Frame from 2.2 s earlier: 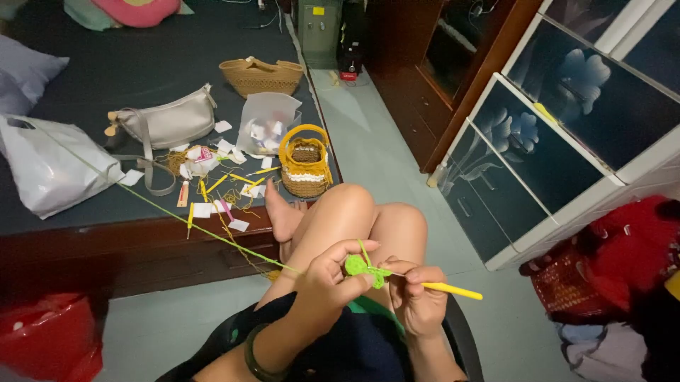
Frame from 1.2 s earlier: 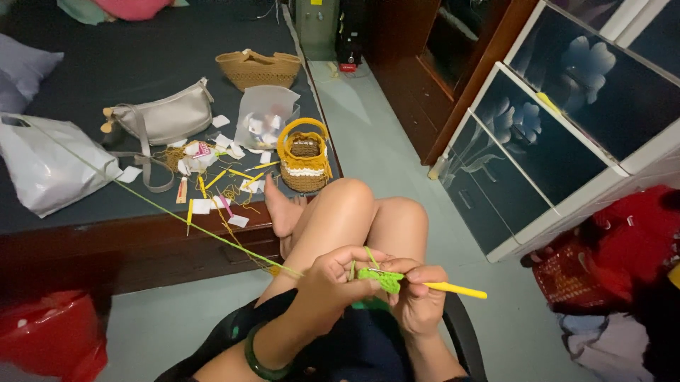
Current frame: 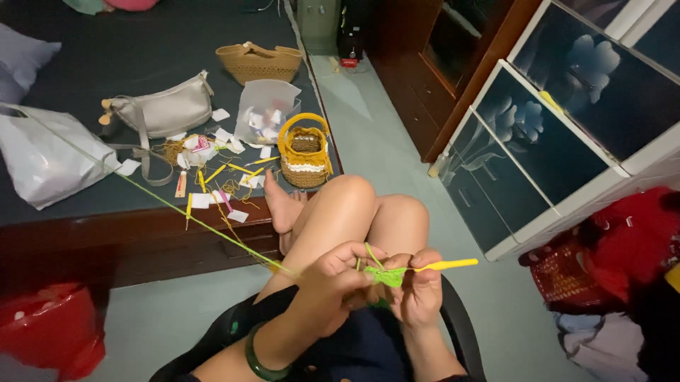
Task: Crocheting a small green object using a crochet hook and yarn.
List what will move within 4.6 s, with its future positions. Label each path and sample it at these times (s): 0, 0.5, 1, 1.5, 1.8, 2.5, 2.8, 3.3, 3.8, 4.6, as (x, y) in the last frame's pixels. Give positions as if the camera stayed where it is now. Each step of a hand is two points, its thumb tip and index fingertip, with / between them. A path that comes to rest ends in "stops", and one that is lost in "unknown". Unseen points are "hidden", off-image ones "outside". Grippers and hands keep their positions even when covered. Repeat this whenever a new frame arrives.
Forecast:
yellow-handled crochet hook: (436, 266) (431, 263) (440, 266) (454, 283) (455, 284) (455, 298) (450, 307) (441, 321) (446, 279) (438, 284)
small green crochet piece with yarn: (386, 276) (385, 274) (371, 275) (369, 275) (368, 275) (367, 274) (364, 275) (362, 271) (373, 273) (368, 271)
left hand: (374, 276)/(382, 260) (382, 273)/(385, 253) (376, 275)/(381, 255) (372, 277)/(379, 255) (372, 276)/(378, 256) (375, 277)/(377, 255) (373, 277)/(376, 255) (369, 274)/(374, 252) (380, 276)/(377, 249) (373, 275)/(375, 242)
right hand: (432, 273)/(413, 267) (433, 268)/(415, 263) (437, 272)/(417, 269) (443, 290)/(427, 283) (443, 291)/(428, 284) (438, 302)/(428, 292) (428, 308)/(419, 296) (415, 312)/(411, 303) (437, 282)/(423, 277) (420, 287)/(415, 279)

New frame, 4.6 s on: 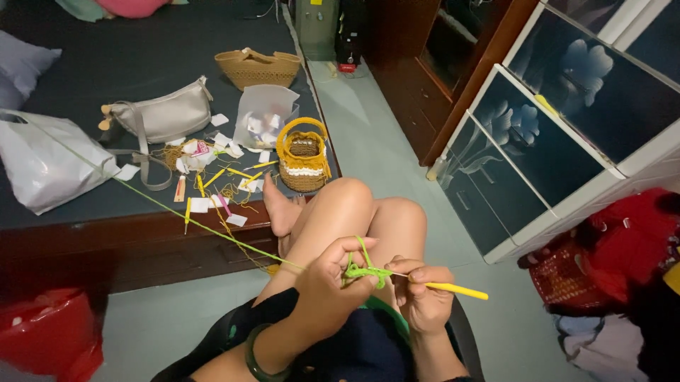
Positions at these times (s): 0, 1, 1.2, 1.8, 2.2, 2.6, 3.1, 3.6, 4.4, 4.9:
yellow-handled crochet hook: (436, 284) (427, 271) (431, 280) (436, 279) (437, 271) (439, 282) (443, 278) (424, 247) (434, 196) (434, 180)
left hand: (372, 276)/(373, 243) (374, 276)/(372, 243) (371, 274)/(368, 250) (369, 277)/(363, 259) (372, 276)/(369, 240) (368, 276)/(368, 239) (368, 276)/(372, 240) (374, 278)/(376, 235) (369, 278)/(375, 257) (372, 281)/(374, 258)
right hand: (417, 287)/(413, 280) (416, 275)/(410, 265) (413, 280)/(407, 275) (422, 283)/(416, 276) (429, 276)/(420, 268) (423, 283)/(417, 283) (430, 279)/(426, 277) (406, 251)/(389, 247) (416, 191)/(417, 205) (411, 168)/(411, 178)

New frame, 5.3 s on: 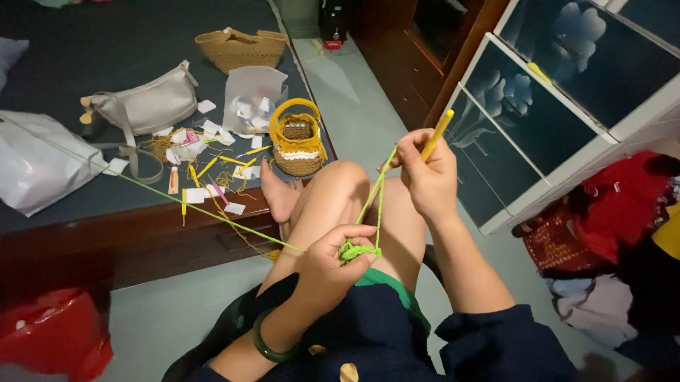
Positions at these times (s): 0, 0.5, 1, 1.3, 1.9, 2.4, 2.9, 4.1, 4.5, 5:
yellow-handled crochet hook: (428, 151) (437, 183) (385, 227) (395, 217) (407, 215) (408, 217) (410, 217) (419, 225) (414, 238) (440, 240)
small green crochet piece with yarn: (359, 250) (354, 242) (352, 246) (362, 241) (365, 242) (363, 242) (363, 242) (363, 247) (359, 242) (347, 237)
left hand: (371, 255)/(373, 231) (365, 244)/(366, 224) (364, 247)/(354, 214) (364, 245)/(365, 231) (368, 245)/(370, 243) (366, 245)/(369, 243) (365, 245)/(369, 244) (368, 247)/(366, 249) (365, 243)/(364, 242) (362, 240)/(345, 223)
right hand: (404, 140)/(402, 146) (425, 175)/(405, 174) (363, 231)/(371, 241) (374, 221)/(379, 234) (384, 219)/(388, 229) (384, 221)/(388, 232) (386, 219)/(390, 231) (394, 214)/(398, 233) (382, 233)/(380, 240) (462, 224)/(412, 231)

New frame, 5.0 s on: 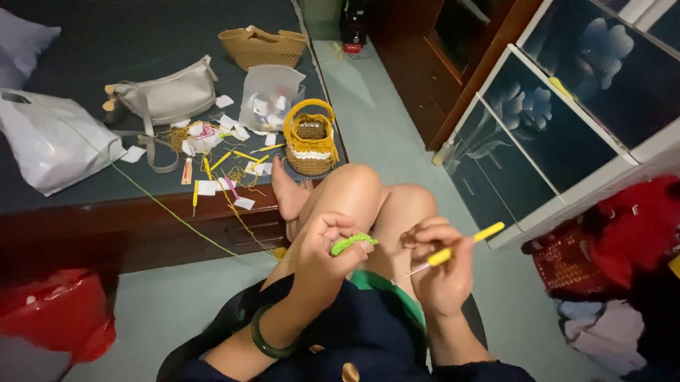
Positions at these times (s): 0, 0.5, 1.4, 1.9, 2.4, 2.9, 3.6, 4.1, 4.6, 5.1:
yellow-handled crochet hook: (446, 253) (427, 277) (429, 279) (414, 285) (431, 272) (435, 274) stops
small green crochet piece with yarn: (353, 242) (350, 238) (354, 244) (354, 249) (360, 249) (362, 250) (373, 253) stops
left hand: (367, 246)/(352, 228) (359, 238)/(366, 229) (364, 243)/(372, 236) (368, 253)/(371, 235) (370, 254)/(375, 243) (371, 256)/(377, 245) (368, 244)/(376, 244) (366, 242)/(376, 244) (366, 243)/(375, 244) (370, 244)/(379, 248)
right hand: (470, 238)/(419, 241) (420, 276)/(413, 267) (422, 276)/(415, 267) (389, 270)/(404, 268) (409, 264)/(417, 263) stops

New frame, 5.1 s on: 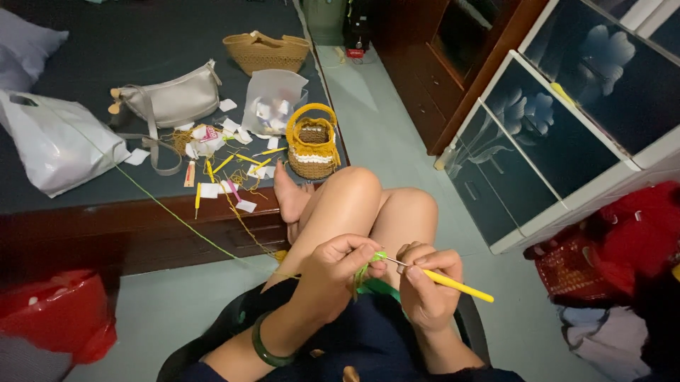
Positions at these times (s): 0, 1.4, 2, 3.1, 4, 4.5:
yellow-handled crochet hook: (438, 278) (425, 288) (440, 257) (434, 272) (442, 258) (445, 256)
small green crochet piece with yarn: (376, 257) (376, 264) (393, 273) (399, 266) (392, 252) (387, 254)
left hand: (372, 247)/(381, 252) (387, 267)/(384, 262) (378, 263)/(383, 259) (396, 267)/(391, 231) (390, 255)/(382, 264) (385, 255)/(385, 218)
right hand: (412, 267)/(421, 268) (399, 276)/(407, 271) (425, 263)/(427, 255) (419, 273)/(424, 262) (426, 254)/(426, 252) (427, 254)/(429, 251)

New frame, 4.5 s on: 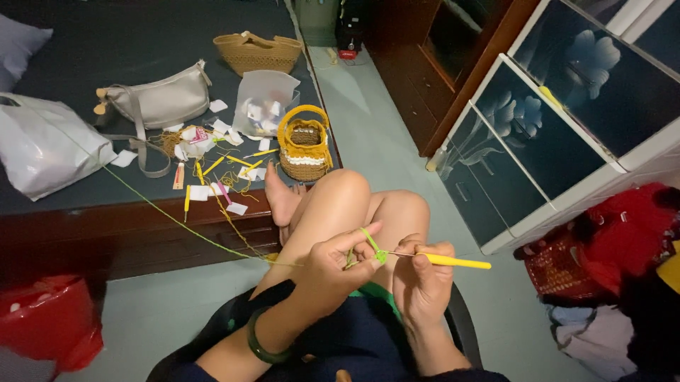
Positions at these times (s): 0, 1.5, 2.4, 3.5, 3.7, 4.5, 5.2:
yellow-handled crochet hook: (437, 259) (435, 250) (444, 280) (457, 288) (449, 284) (430, 260) (419, 243)
small green crochet piece with yarn: (379, 257) (355, 260) (383, 263) (396, 285) (396, 280) (379, 267) (388, 262)
left hand: (377, 258)/(377, 221) (364, 265)/(383, 245) (394, 274)/(387, 283) (397, 294)/(390, 297) (393, 290)/(391, 286) (388, 272)/(378, 220) (380, 274)/(365, 235)
right hand: (419, 257)/(421, 254) (419, 251)/(418, 252) (414, 272)/(424, 269) (433, 272)/(436, 273) (423, 278)/(430, 265) (420, 267)/(410, 261) (415, 246)/(402, 243)

